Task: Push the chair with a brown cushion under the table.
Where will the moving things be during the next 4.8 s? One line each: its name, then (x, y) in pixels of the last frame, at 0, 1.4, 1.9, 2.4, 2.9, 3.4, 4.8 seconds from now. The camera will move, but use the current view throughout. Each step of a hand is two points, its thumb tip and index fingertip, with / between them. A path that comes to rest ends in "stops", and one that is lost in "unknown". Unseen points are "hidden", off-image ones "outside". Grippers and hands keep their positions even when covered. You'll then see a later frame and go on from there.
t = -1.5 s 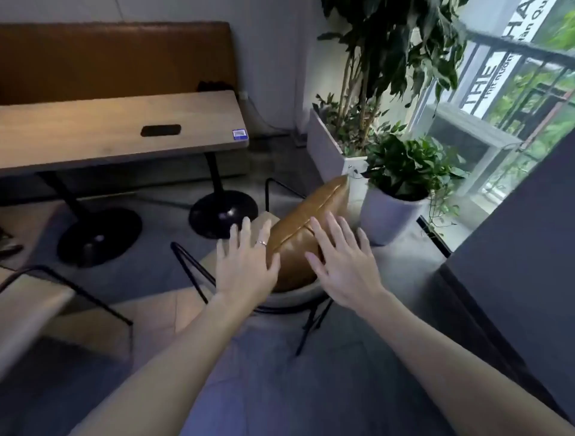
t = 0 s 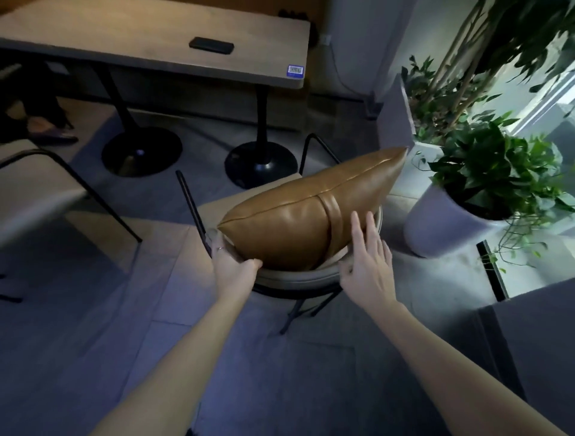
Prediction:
grey armchair with brown cushion: (287, 252) (264, 275) (225, 260) (203, 242) (199, 241) (200, 232) (212, 218)
left hand: (264, 263)/(234, 237) (220, 271)/(191, 255) (163, 248)/(152, 228) (147, 221)/(127, 200) (179, 236)/(130, 210) (174, 227)/(129, 202) (150, 200)/(143, 179)
right hand: (346, 265)/(357, 215) (320, 259)/(346, 254) (265, 257)/(303, 251) (241, 234)/(285, 235) (250, 237)/(287, 233) (245, 233)/(279, 226) (268, 217)/(287, 202)

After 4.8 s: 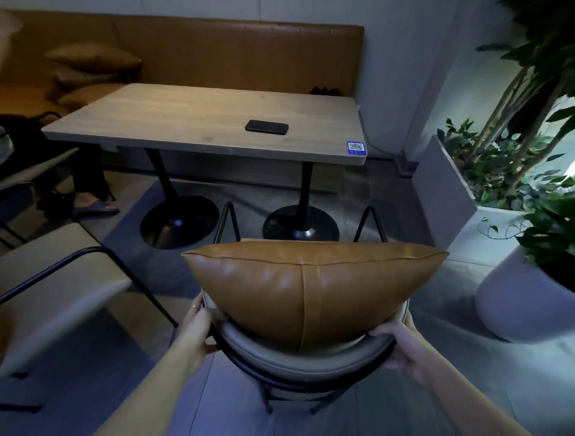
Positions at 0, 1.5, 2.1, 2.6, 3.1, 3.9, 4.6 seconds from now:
grey armchair with brown cushion: (304, 346) (289, 296) (287, 276) (288, 271) (286, 264) (276, 264) (268, 267)
left hand: (223, 320)/(211, 288) (223, 249)/(209, 229) (228, 226)/(211, 211) (272, 248)/(233, 223) (270, 239)/(231, 216) (339, 196)/(331, 154) (365, 198)/(356, 169)
right hand: (369, 338)/(383, 309) (338, 270)/(354, 254) (332, 242)/(359, 238) (312, 250)/(346, 247) (307, 240)/(343, 237) (312, 238)/(343, 246) (336, 227)/(357, 224)

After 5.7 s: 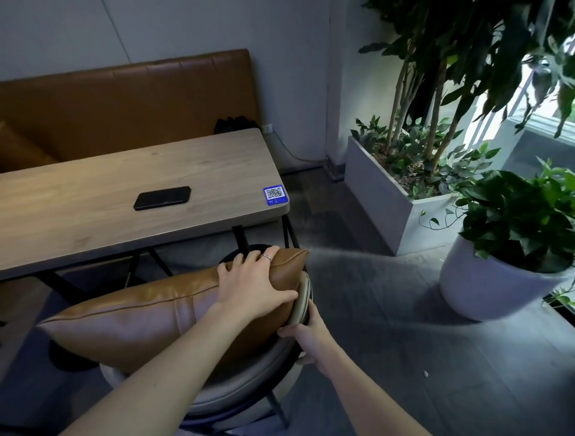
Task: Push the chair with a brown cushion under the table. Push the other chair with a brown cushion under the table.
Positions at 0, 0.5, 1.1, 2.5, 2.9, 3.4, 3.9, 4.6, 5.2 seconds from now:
grey armchair with brown cushion: (220, 364) (157, 374) stops
left hand: (300, 288)/(277, 243) (204, 257)/(192, 222) unknown
right hand: (278, 332)/(306, 298) (293, 267)/(294, 268) unknown

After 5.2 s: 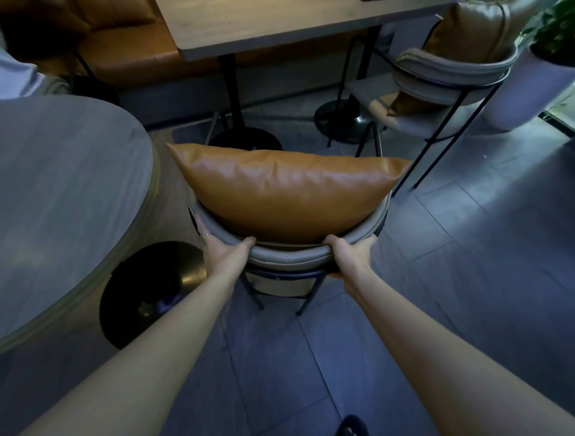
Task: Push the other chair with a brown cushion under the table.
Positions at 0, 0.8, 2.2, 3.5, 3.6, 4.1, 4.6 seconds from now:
grey armchair with brown cushion: (287, 238) (292, 229) (282, 184) (280, 166) (281, 166) (291, 162) (290, 165)
left hand: (255, 235)/(196, 211) (263, 221)/(209, 201) (254, 141)/(210, 147) (242, 127)/(206, 121) (243, 126)/(206, 122) (244, 126)/(210, 122) (245, 129)/(212, 125)
right hand: (321, 239)/(361, 231) (329, 215)/(357, 207) (321, 136)/(343, 131) (306, 122)/(335, 97) (299, 125)/(306, 107) (277, 142)/(281, 136) (279, 144)/(280, 135)

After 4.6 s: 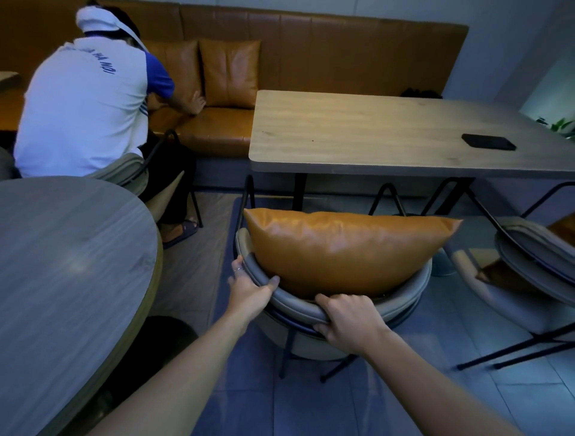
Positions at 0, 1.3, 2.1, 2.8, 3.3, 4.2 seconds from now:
left hand: (278, 277)/(244, 255) (284, 286)/(250, 263) (288, 279)/(256, 257) (291, 279)/(259, 262) stops
right hand: (312, 319)/(318, 302) (310, 324)/(303, 292) (302, 317)/(293, 284) (292, 315)/(292, 292) (293, 316)/(292, 293) (296, 319)/(294, 294)

